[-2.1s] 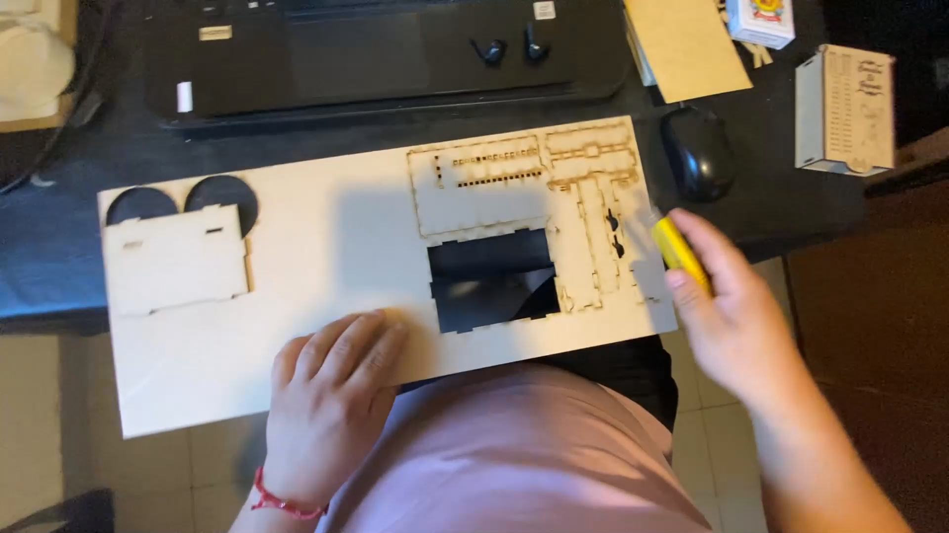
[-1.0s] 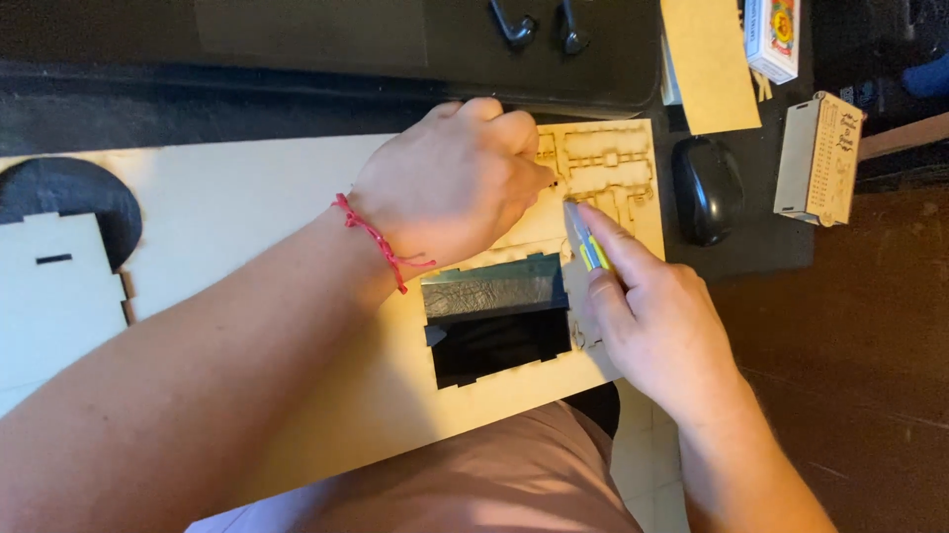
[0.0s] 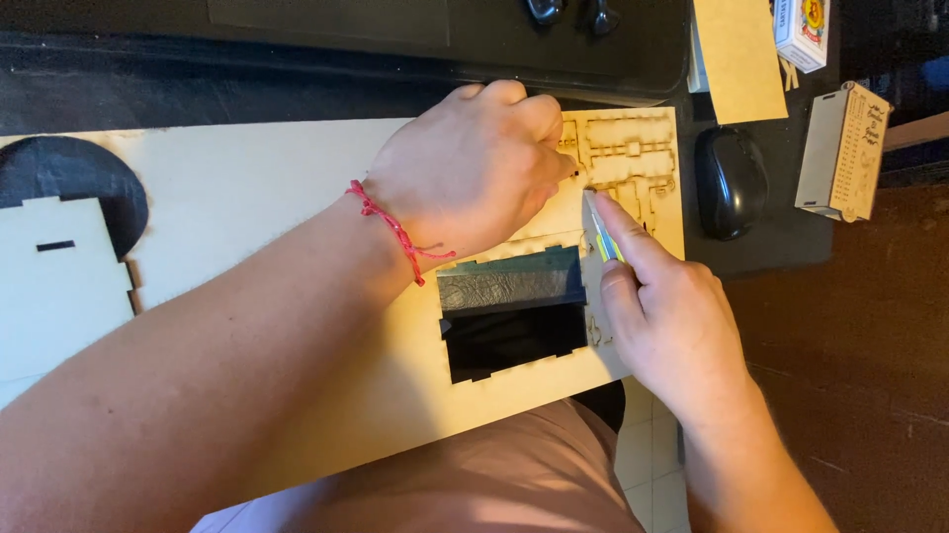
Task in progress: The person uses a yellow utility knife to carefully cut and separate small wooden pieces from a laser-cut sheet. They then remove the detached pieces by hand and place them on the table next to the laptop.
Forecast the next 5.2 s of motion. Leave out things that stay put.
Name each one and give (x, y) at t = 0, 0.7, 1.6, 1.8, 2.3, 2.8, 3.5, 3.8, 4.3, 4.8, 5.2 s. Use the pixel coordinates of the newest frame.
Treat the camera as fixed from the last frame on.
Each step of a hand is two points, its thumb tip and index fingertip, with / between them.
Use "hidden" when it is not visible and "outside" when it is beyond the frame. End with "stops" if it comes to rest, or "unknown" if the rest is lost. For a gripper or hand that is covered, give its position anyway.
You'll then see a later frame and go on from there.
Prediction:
yellow utility knife: (611, 253) (613, 253) (616, 258) (615, 264) (614, 265) (616, 273) (616, 283) (616, 285) (615, 280) (706, 258) (696, 257)
left hand: (552, 172)/(544, 187) (549, 177)/(543, 191) (556, 175)/(539, 188) (561, 176)/(542, 189) (555, 175)/(538, 188) (555, 173)/(542, 187) (553, 170)/(536, 186) (558, 171)/(540, 182) (553, 172)/(551, 177) (549, 165)/(538, 179) (508, 352)/(523, 223)
right hand: (626, 268)/(596, 194) (632, 270)/(598, 192) (636, 275)/(601, 197) (635, 284)/(602, 206) (633, 287)/(603, 207) (634, 297)/(605, 214) (636, 307)/(605, 226) (631, 310)/(602, 229) (643, 303)/(605, 224) (703, 275)/(710, 204) (700, 272)/(708, 205)

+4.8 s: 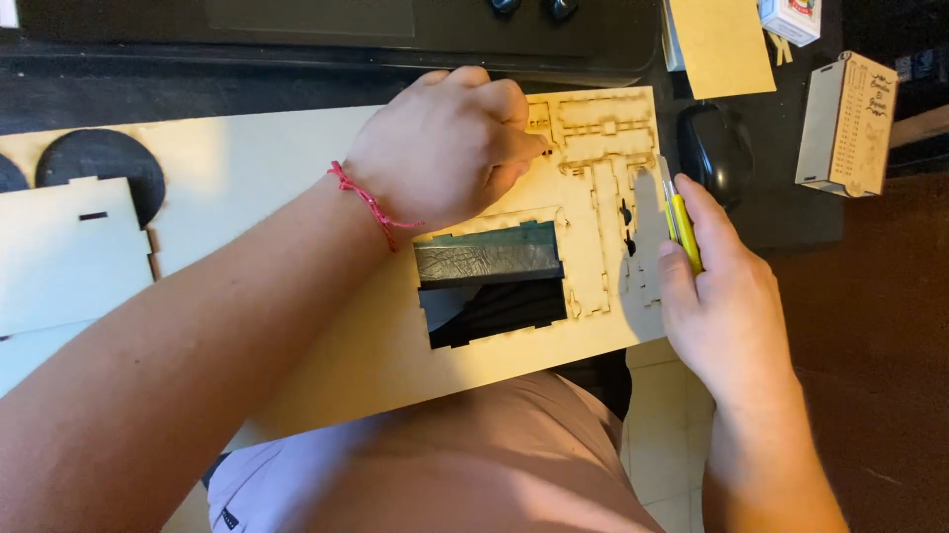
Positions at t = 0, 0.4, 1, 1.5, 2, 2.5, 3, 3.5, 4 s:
yellow utility knife: (685, 237) (680, 238) (683, 208) (672, 154) (686, 216) stops
large laser-cut wooden sheet: (356, 255) (356, 255) (336, 265) stops
left hand: (518, 150)/(510, 164) (479, 323)/(488, 201) (369, 405)/(435, 291) (380, 409)/(432, 302) (368, 407)/(432, 304) (367, 403)/(432, 309) (365, 407)/(431, 313) (465, 452)/(492, 455) (508, 288)/(559, 273)
right hand: (675, 251)/(683, 183) (677, 249)/(687, 185) (682, 228)/(690, 163) (672, 170)/(686, 116) (593, 274)/(579, 237) (578, 269)/(553, 243) (567, 291)/(553, 234) (576, 327)/(568, 320) (583, 329)/(560, 311)

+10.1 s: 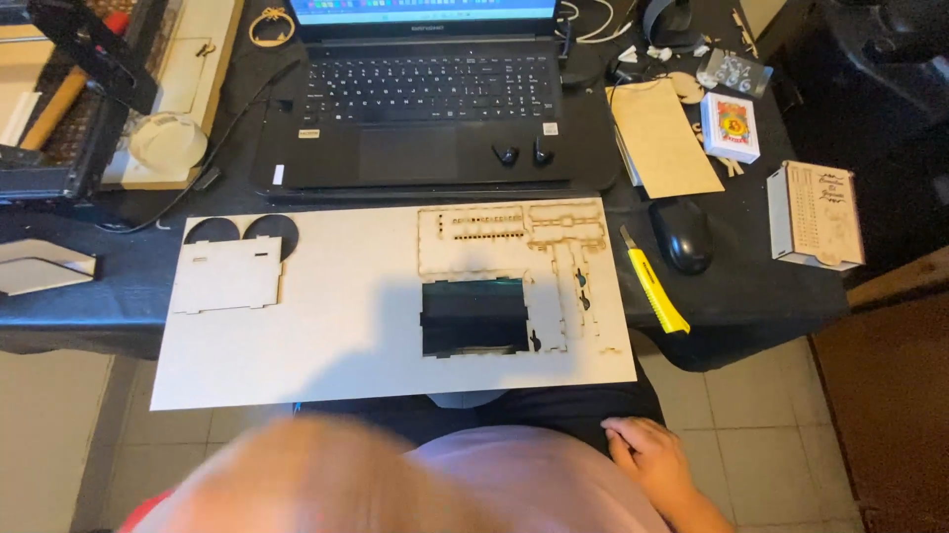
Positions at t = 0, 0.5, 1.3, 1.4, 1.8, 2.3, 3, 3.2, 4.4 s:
yellow utility knife: (651, 283) (651, 283) (651, 283) (648, 283) (639, 284) (599, 315) (567, 319) stops
left hand: (426, 406)/(461, 354) (481, 377)/(501, 378) (491, 331)/(531, 331) (491, 350)/(519, 348) (475, 462)/(493, 436) (508, 274)/(518, 235) (498, 264)/(514, 237) stops
right hand: (614, 436)/(604, 426) (556, 302)/(543, 291) (553, 299)/(529, 291) (614, 289)/(587, 266) (619, 303)/(627, 259) (574, 328)/(565, 304) (524, 306)/(524, 274) stops

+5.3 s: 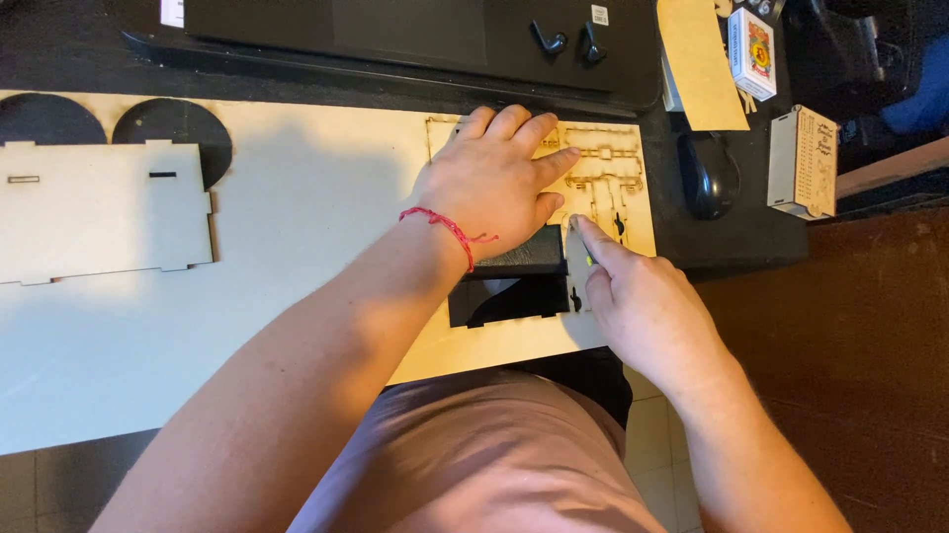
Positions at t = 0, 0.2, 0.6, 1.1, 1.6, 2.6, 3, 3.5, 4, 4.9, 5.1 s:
yellow utility knife: (592, 264) (592, 265) (596, 269) (614, 273) (673, 221) (634, 265) (612, 282) (608, 284) (610, 284) (607, 290) (608, 292)
left hand: (561, 196)/(569, 161) (561, 194)/(571, 162) (564, 195)/(574, 150) (568, 211)/(574, 151) (563, 219)/(577, 163) (557, 253)/(557, 181) stops
right hand: (602, 271)/(588, 229) (600, 274)/(588, 231) (608, 274)/(582, 222) (621, 283)/(596, 227) (678, 234)/(672, 189) (629, 264)/(601, 228) (591, 247)/(604, 259) (580, 248)/(595, 258) (582, 244)/(584, 246) (579, 248)/(566, 235) (581, 251)/(571, 241)

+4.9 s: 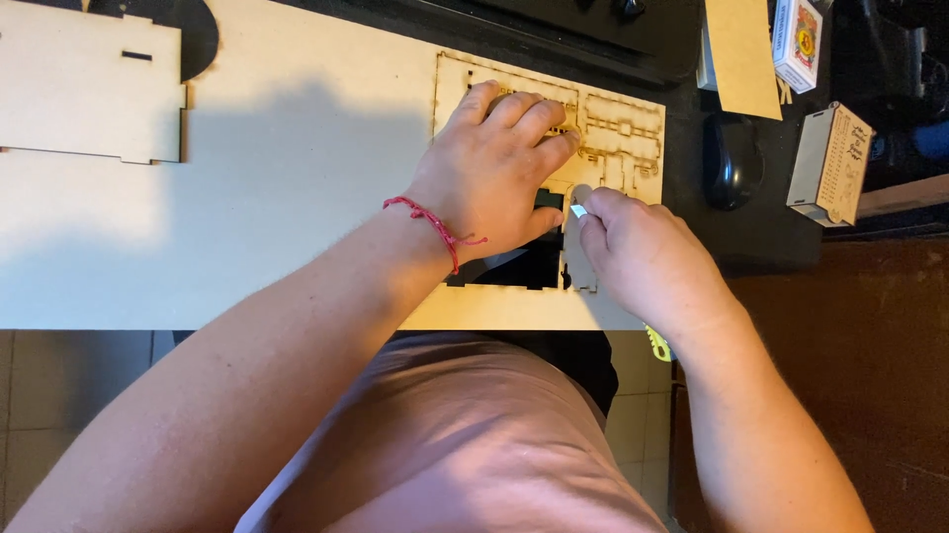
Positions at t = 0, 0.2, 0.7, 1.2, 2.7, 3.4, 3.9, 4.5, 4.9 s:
yellow utility knife: (611, 268) (611, 270) (680, 182) (668, 176) (701, 206) stops
left hand: (566, 218)/(573, 136) (566, 219)/(573, 137) (554, 224)/(573, 142) (521, 312)/(568, 255) (509, 328)/(554, 274) (514, 332)/(563, 278) (565, 367)/(564, 278) (575, 238)/(568, 220) (580, 240)/(558, 242)
right hand: (588, 219)/(576, 207) (589, 222)/(580, 213) (690, 195)/(691, 151) (693, 191)/(686, 141) (603, 237)/(577, 224) (712, 240)/(705, 214) (629, 267)/(601, 252) (652, 283)/(614, 255) (641, 279)/(616, 251)

